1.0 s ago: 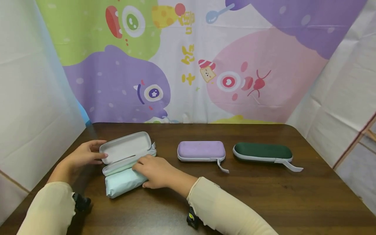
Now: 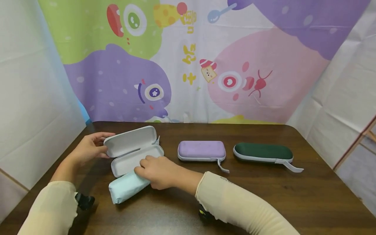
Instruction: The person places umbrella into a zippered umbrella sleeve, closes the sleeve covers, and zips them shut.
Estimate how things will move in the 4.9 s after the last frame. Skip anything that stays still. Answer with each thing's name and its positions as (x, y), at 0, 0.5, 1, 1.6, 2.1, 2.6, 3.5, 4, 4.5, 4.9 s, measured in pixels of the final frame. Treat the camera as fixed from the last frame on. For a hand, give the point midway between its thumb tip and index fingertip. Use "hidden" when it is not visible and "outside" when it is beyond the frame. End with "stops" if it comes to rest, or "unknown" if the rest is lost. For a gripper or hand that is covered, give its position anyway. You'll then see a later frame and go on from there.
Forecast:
mint green zippered umbrella case: (135, 151) (133, 150) (133, 151) (135, 153) (135, 153) (135, 154) (139, 162) (139, 164) stops
light blue folded umbrella: (135, 183) (134, 164) (137, 163) (136, 165) (136, 166) (136, 166) hidden hidden hidden hidden
left hand: (115, 141) (114, 143) (115, 143) (116, 144) (118, 145) (118, 145) (127, 158) (131, 164) (133, 163) (133, 161)
right hand: (146, 173) (144, 157) (147, 157) (147, 156) (150, 156) (154, 150) (158, 150) (160, 154) stops

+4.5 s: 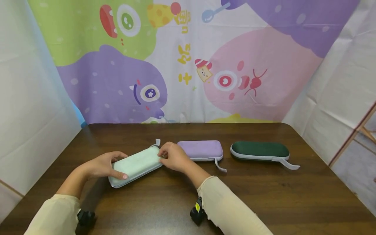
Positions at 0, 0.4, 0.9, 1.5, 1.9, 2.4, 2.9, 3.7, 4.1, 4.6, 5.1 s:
mint green zippered umbrella case: (136, 166) (136, 167) (137, 167) (145, 153) (152, 150) (156, 145) (162, 147) (160, 142) (162, 145) (158, 146) (157, 143)
left hand: (130, 165) (129, 163) (129, 158) (134, 151) (142, 148) (147, 147) (160, 153) (156, 147) (149, 137) (148, 136) (146, 133)
right hand: (159, 156) (157, 154) (159, 154) (166, 143) (170, 136) (173, 130) (175, 129) (168, 138) (168, 141) (164, 141) (167, 130)

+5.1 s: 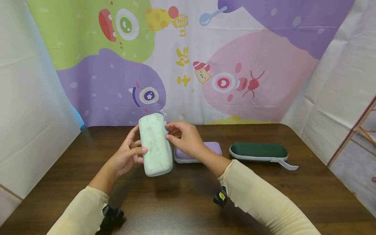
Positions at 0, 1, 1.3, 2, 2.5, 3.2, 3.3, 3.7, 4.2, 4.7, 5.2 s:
mint green zippered umbrella case: (156, 145) (156, 148) (155, 148) (156, 152) (157, 150) (143, 137) (143, 136) (145, 135) (147, 137) (148, 136) (150, 137)
left hand: (145, 135) (146, 137) (146, 137) (148, 139) (146, 137) (130, 130) (130, 130) (132, 131) (134, 135) (136, 134) (138, 135)
right hand: (165, 131) (167, 133) (167, 138) (169, 140) (171, 137) (169, 147) (169, 147) (169, 149) (166, 152) (170, 147) (171, 149)

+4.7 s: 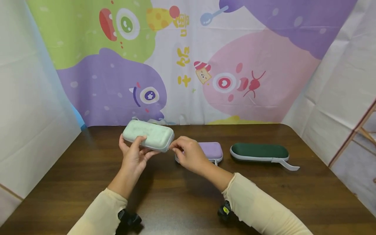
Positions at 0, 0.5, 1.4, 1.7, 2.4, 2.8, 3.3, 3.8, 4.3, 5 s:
mint green zippered umbrella case: (149, 136) (151, 137) (153, 137) (151, 136) (156, 136) (159, 131) (162, 128) (166, 133) (168, 137) (176, 157)
left hand: (137, 134) (139, 135) (141, 137) (140, 135) (145, 137) (141, 131) (138, 127) (141, 133) (152, 140) (166, 151)
right hand: (170, 148) (172, 149) (175, 148) (178, 142) (173, 150) (176, 144) (186, 139) (195, 134) (197, 129) (191, 129)

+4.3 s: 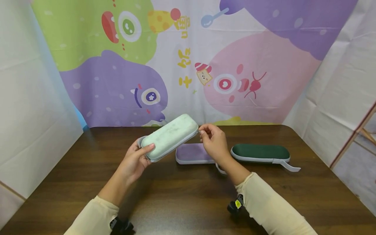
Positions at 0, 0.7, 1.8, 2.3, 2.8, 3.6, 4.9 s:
mint green zippered umbrella case: (169, 138) (176, 157) (175, 162) (173, 160) (167, 152) (159, 146) (157, 142)
left hand: (153, 141) (167, 152) (164, 148) (161, 147) (155, 142) (147, 138) (146, 140)
right hand: (198, 130) (192, 130) (185, 134) (185, 143) (184, 151) (185, 158) (172, 163)

